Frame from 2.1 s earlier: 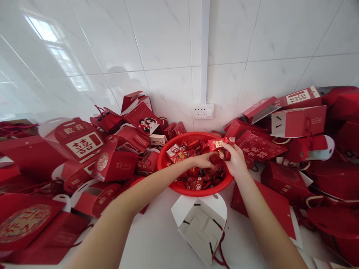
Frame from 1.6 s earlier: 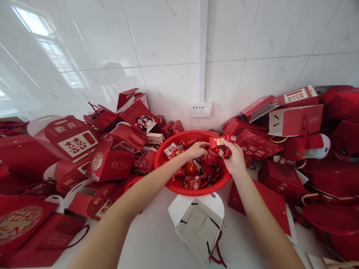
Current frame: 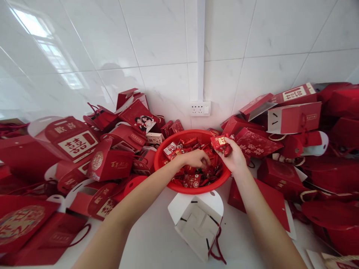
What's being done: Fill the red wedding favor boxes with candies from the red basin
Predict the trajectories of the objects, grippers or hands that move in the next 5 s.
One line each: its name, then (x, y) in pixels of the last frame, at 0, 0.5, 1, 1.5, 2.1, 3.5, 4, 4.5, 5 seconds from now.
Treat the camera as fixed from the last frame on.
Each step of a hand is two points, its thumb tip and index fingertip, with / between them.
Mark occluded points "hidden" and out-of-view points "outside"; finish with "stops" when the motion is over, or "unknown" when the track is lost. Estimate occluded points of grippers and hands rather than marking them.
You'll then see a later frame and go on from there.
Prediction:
red favor box with rounded flap and cord handles: (197, 224) (197, 224) (197, 224) (197, 224) (202, 234) (200, 238) (200, 238) (198, 234) (205, 237)
bunch of red and gold wrapped candies: (221, 145) (218, 146) (212, 161) (200, 184) (200, 210) hidden (199, 239) (196, 240) (196, 240)
small orange-red candy packet: hidden (205, 150) (198, 208) (194, 226) hidden hidden hidden hidden hidden
left hand: (204, 168)/(210, 169) (202, 148)/(203, 148) (197, 196)/(204, 196) (187, 211)/(192, 212) (177, 229)/(180, 214) (176, 232)/(181, 216) (177, 231)/(180, 216) (174, 215)/(173, 210) (181, 225)/(183, 220)
right hand: (223, 137)/(225, 137) (220, 138)/(221, 138) (213, 150)/(215, 146) (203, 178)/(210, 181) (194, 224)/(200, 215) unknown

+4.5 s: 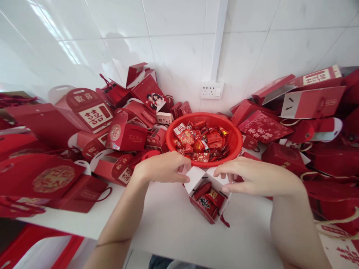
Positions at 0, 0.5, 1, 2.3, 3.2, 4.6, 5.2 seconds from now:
red favor box with rounded flap and cord handles: (208, 197) (213, 200) (214, 202) (203, 198) (201, 199) (93, 214) (101, 192)
left hand: (188, 180)/(187, 177) (196, 187)/(197, 184) (208, 225)/(206, 201) (198, 194)/(198, 189) (215, 224)/(204, 187) (89, 220)/(75, 208) (96, 202)/(95, 184)
right hand: (223, 190)/(221, 188) (226, 195)/(229, 179) (223, 198)/(219, 181) (216, 200)/(212, 179) (213, 199)/(208, 181) (214, 204)/(209, 185) (216, 200)/(208, 185)

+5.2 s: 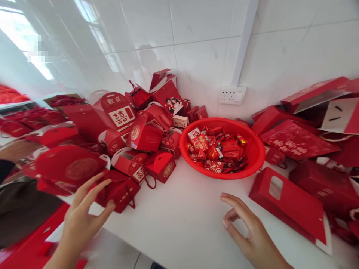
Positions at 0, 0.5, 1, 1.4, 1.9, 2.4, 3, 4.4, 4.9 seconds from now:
rectangular red favor box with white interior: (342, 117) (342, 117) (342, 117) (342, 117) outside outside (213, 201) (200, 197) (200, 197)
right hand: (227, 218)/(220, 199) (248, 205)/(240, 192) (308, 184)/(305, 176) outside (334, 134)/(355, 118) unknown

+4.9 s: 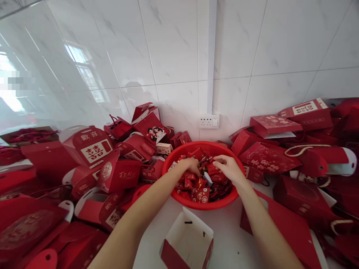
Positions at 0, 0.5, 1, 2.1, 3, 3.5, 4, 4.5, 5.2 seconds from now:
red and white wrapped candies: hidden (203, 157) (201, 151) (219, 155) stops
left hand: (199, 178)/(198, 173) (204, 162)/(206, 161) (204, 156)/(204, 154) (202, 155)/(205, 157) (201, 168)/(202, 168) (193, 161)/(198, 158) (199, 165)/(200, 158) (203, 168)/(208, 159) (203, 152)/(206, 157)
right hand: (213, 162)/(211, 160) (214, 160)/(214, 156) (213, 160)/(214, 154) (216, 153)/(219, 156) (222, 154)/(224, 151) stops

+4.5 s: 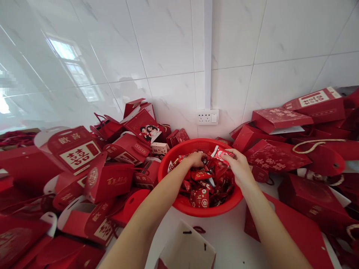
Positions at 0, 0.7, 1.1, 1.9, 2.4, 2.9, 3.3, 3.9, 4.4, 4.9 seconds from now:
left hand: (202, 167)/(207, 157) (202, 151)/(205, 156) (202, 154)/(206, 149) (203, 167)/(205, 161) (198, 169)/(202, 165) (199, 154)/(201, 153) (201, 154)/(204, 153) (207, 160)/(209, 157) (204, 159)/(203, 158) (203, 152)/(206, 146)

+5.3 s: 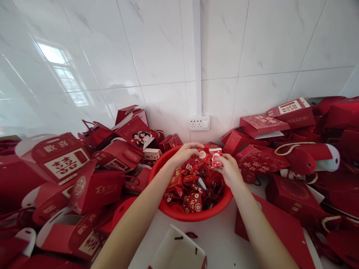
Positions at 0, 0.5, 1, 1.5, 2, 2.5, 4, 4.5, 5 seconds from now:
red and white wrapped candies: (216, 157) (215, 160) (220, 161) (219, 161) (219, 161) (219, 161) (204, 200) (193, 216) (182, 221)
dark red candy packet with white lettering: hidden hidden (203, 184) (203, 185) (202, 183) (202, 170) outside stops
left hand: (201, 155)/(204, 148) (206, 157)/(208, 148) (202, 175)/(207, 176) (201, 186)/(206, 183) (200, 196)/(207, 189) (200, 162)/(199, 163) (190, 223)/(196, 229) (154, 243)/(160, 245) (163, 231)/(171, 233)
right hand: (214, 157)/(219, 156) (208, 159)/(212, 156) (214, 158)/(214, 153) (215, 159)/(216, 155) (214, 159)/(215, 154) (210, 158)/(211, 156) (191, 209)/(187, 199) (179, 229)/(176, 217) (173, 227)/(168, 226)

